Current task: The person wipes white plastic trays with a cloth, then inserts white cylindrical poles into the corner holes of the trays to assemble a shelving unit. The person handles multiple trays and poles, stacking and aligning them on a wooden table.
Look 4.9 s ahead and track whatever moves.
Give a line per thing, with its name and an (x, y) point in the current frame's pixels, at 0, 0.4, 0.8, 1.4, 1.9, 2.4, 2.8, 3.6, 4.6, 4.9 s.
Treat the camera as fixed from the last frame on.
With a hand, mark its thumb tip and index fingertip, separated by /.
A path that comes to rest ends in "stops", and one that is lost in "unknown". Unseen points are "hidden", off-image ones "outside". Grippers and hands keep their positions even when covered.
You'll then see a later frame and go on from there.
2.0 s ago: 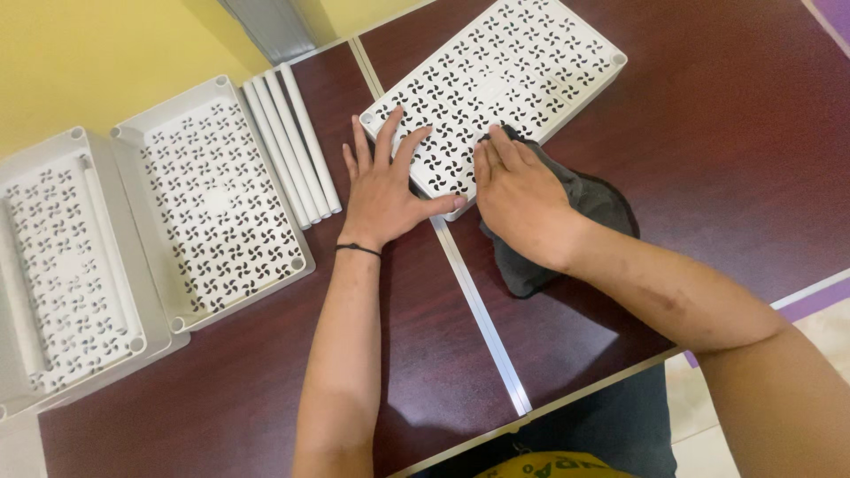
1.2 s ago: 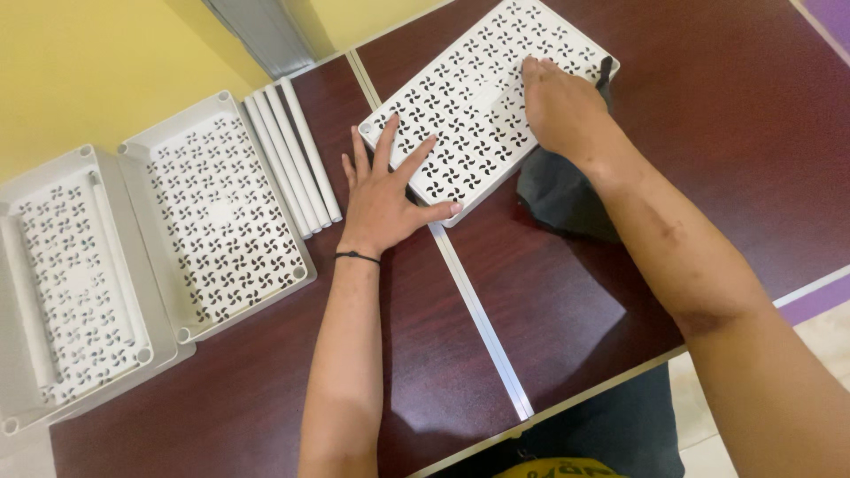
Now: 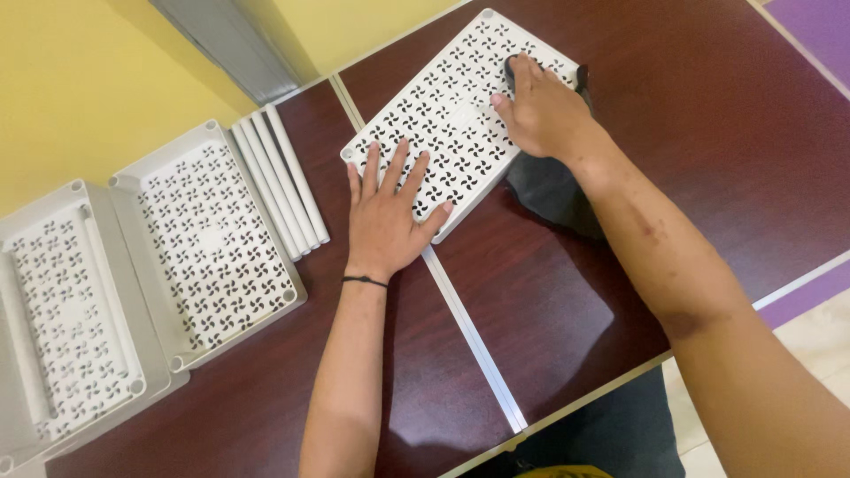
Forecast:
gray and yellow cloth: (555, 165) (572, 155) (577, 157) (575, 161) (569, 175) (553, 185) (581, 162) (567, 169) (555, 179) (557, 175)
left hand: (450, 205)/(425, 158) (448, 209)/(425, 160) (448, 209)/(426, 159) (446, 212)/(424, 160) (450, 214)/(422, 158) (450, 216)/(420, 161) (452, 220)/(422, 159) (449, 229)/(416, 160) stops
right hand: (498, 96)/(513, 63) (549, 87)/(542, 62) (565, 85)/(557, 61) (535, 130)/(538, 119) (503, 164)/(510, 152) (541, 110)/(549, 90) (516, 168)/(517, 136) (517, 135)/(514, 118) (472, 193)/(454, 158) (482, 183)/(454, 155)

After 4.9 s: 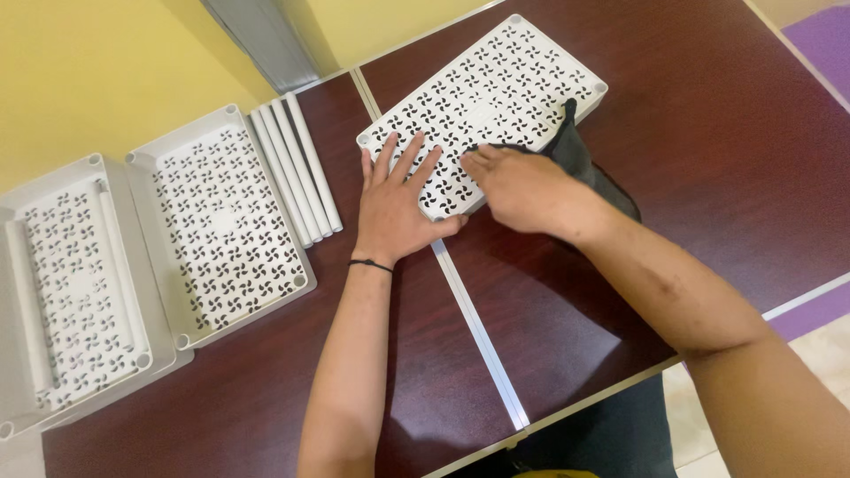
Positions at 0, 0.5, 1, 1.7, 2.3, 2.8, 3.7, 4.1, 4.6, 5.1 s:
white perforated plastic tray: (479, 114) (479, 115) (478, 115) (477, 115) (489, 132) (487, 150) stops
gray and yellow cloth: (578, 177) (573, 185) (644, 198) stops
white plastic pole: (315, 162) (315, 162) (315, 162) (315, 162) (315, 162) (315, 162) (315, 164) (294, 83) (350, 57) (329, 70)
left hand: (460, 224)/(439, 153) (456, 221)/(436, 153) (451, 221)/(434, 154) (454, 230)/(427, 156) (388, 137)/(380, 184) (389, 177)/(376, 160) (326, 206)/(311, 201) (326, 196)/(313, 192) (405, 186)/(364, 154) (399, 192)/(365, 151)
right hand: (500, 182)/(473, 153) (562, 100)/(567, 86) (506, 113)/(512, 107) (552, 98)/(558, 88) (594, 76)/(627, 20) (544, 82)/(565, 67) (316, 148)/(326, 123) (302, 80)/(289, 64) (356, 59)/(355, 64) (321, 76)/(326, 80)

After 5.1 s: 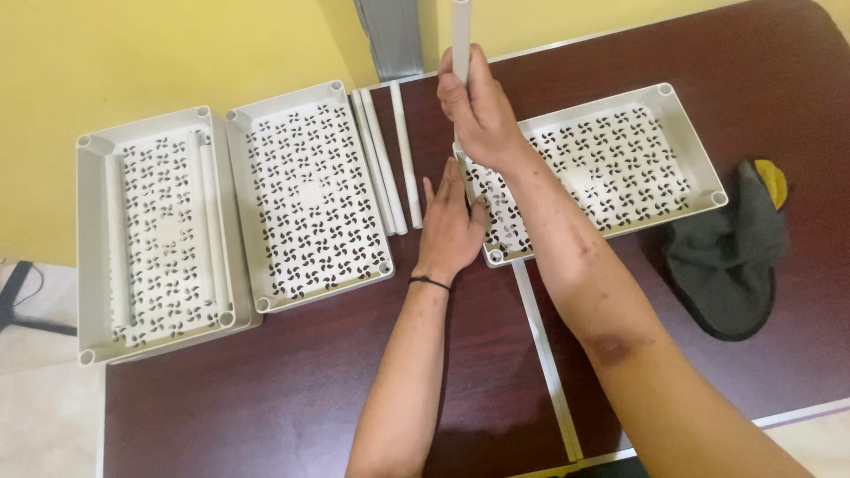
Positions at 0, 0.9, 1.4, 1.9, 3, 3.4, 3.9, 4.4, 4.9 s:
white perforated plastic tray: (582, 177) (568, 183) (568, 183) (568, 183) (562, 188) stops
white plastic pole: (461, 73) (457, 54) (438, 70) stops
white plastic pole: (406, 154) (406, 154) (402, 144) (510, 67) (724, 36) (714, 15) (716, 18) (697, 28) (692, 40)
white plastic pole: (384, 161) (384, 161) (384, 161) (384, 161) (384, 161) (384, 161) (384, 161) (384, 161) (372, 174)
left hand: (478, 199)/(452, 153) (412, 197)/(388, 187) (400, 204)/(390, 203) (427, 205)/(407, 182) (662, 186)/(631, 89) (656, 185)/(625, 94) (661, 187)/(627, 93) (452, 192)/(419, 165) (403, 252)/(376, 222)
right hand: (443, 76)/(442, 79) (427, 96)/(442, 84) (387, 165)/(421, 160) (505, 79)/(498, 46) (688, 37)/(677, 80) (674, 33)/(665, 75) (674, 35)/(668, 72) (677, 20)/(656, 49) (368, 138)/(358, 120)

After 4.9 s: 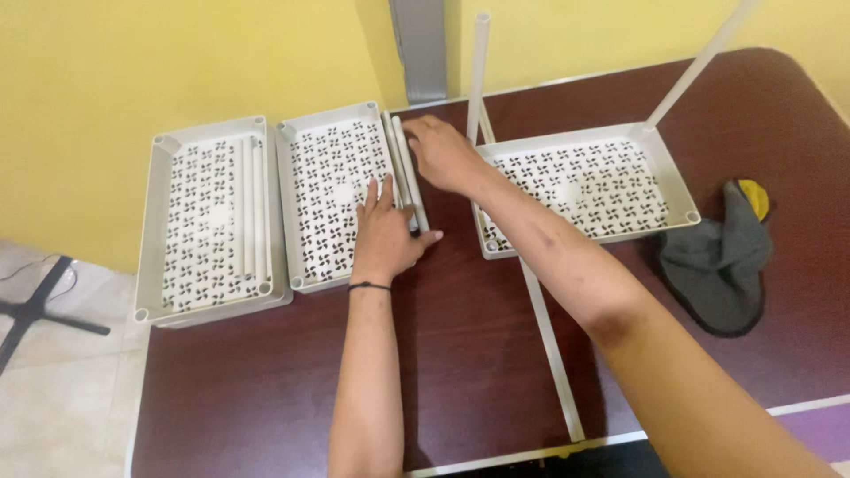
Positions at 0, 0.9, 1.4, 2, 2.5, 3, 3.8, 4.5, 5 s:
white perforated plastic tray: (579, 190) (579, 190) (585, 191) (560, 184) (561, 180) (562, 185) (565, 183) (556, 166) (556, 166)
white plastic pole: (412, 175) (514, 121) (670, 135) (781, 143) (793, 143) (789, 137) (790, 139) (770, 124) (732, 131)
left hand: (434, 242)/(412, 216) (464, 251)/(450, 199) (552, 254)/(524, 189) (654, 215)/(675, 188) (661, 212)/(661, 192) (664, 205)/(649, 190) (623, 210)/(589, 171) (440, 244)/(423, 222) (433, 238)/(412, 238)
right hand: (413, 143)/(406, 127) (519, 95)/(505, 106) (665, 106)/(660, 120) (796, 99)/(777, 141) (784, 106)/(772, 127) (768, 105)/(760, 129) (757, 112)/(751, 133) (708, 126)/(747, 119) (431, 171)/(432, 165)

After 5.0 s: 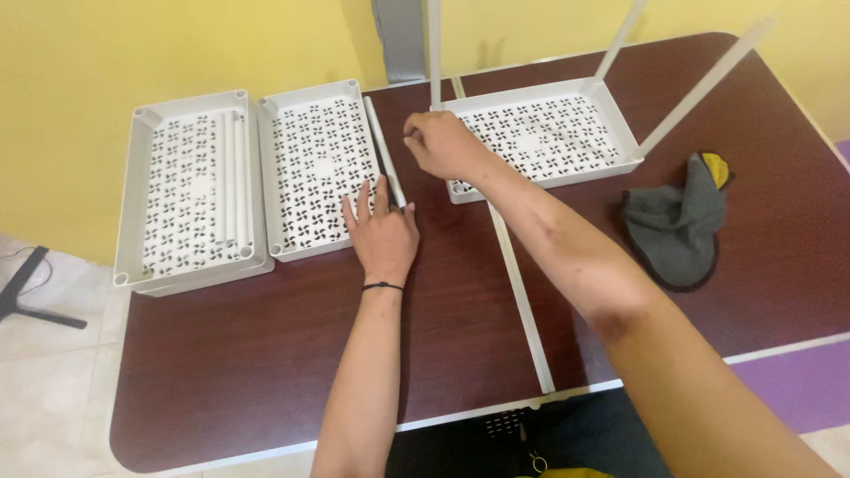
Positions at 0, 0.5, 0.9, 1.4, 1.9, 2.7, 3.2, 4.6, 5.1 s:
white perforated plastic tray: (533, 139) (533, 139) (533, 139) (553, 129) (551, 132) (552, 124) (540, 121) (643, 76) (634, 71)
white plastic pole: (434, 46) (434, 46) (434, 46) (434, 46) (434, 46) (434, 46) (434, 46) outside (541, 27)
white plastic pole: (623, 32) (623, 32) (623, 32) (623, 32) (623, 32) (623, 32) (623, 32) (717, 16) (734, 29)
white plastic pole: (704, 88) (704, 88) (704, 88) (704, 88) (704, 88) (704, 88) (704, 88) (807, 41) (762, 49)
white plastic pole: (385, 154) (382, 142) (517, 82) (512, 118) (497, 126) (474, 129) (479, 128) (562, 68) (585, 61)
left hand: (413, 206)/(393, 207) (404, 207)/(394, 202) (456, 212)/(432, 177) (492, 197)/(478, 163) (490, 198)/(478, 170) (479, 195)/(468, 164) (487, 198)/(466, 163) (575, 133)/(551, 96) (463, 157)/(424, 127)
right hand: (411, 141)/(411, 135) (372, 120)/(379, 114) (509, 58)/(504, 90) (485, 114)/(503, 142) (470, 125)/(490, 148) (449, 131)/(472, 154) (454, 130)/(476, 151) (752, 86)/(763, 87) (676, 158)/(702, 159)

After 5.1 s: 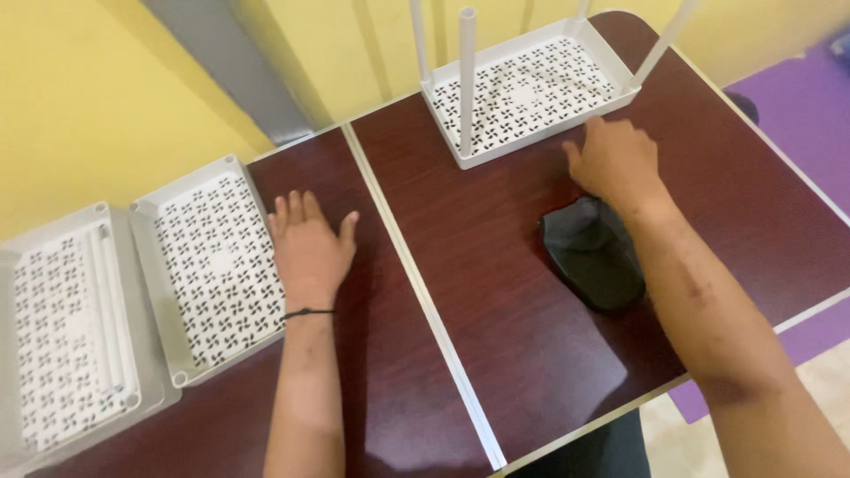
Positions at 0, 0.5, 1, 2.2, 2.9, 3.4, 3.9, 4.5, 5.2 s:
gray and yellow cloth: (595, 243) (465, 239) (388, 245) (472, 225) (483, 220) (470, 219) stops
white perforated plastic tray: (219, 267) (270, 271) (328, 295) (419, 300) stops
left hand: (354, 214)/(302, 193) (353, 267)/(323, 251) (270, 285)/(246, 267) (378, 239)/(320, 208) (427, 280)/(379, 215) stops
right hand: (570, 149)/(595, 142) (446, 206)/(426, 170) (367, 212)/(357, 190) (428, 208)/(417, 170) (431, 197)/(440, 188) (404, 197)/(406, 173) (414, 200)/(418, 176) (406, 198)/(414, 179) (406, 182)/(422, 179)

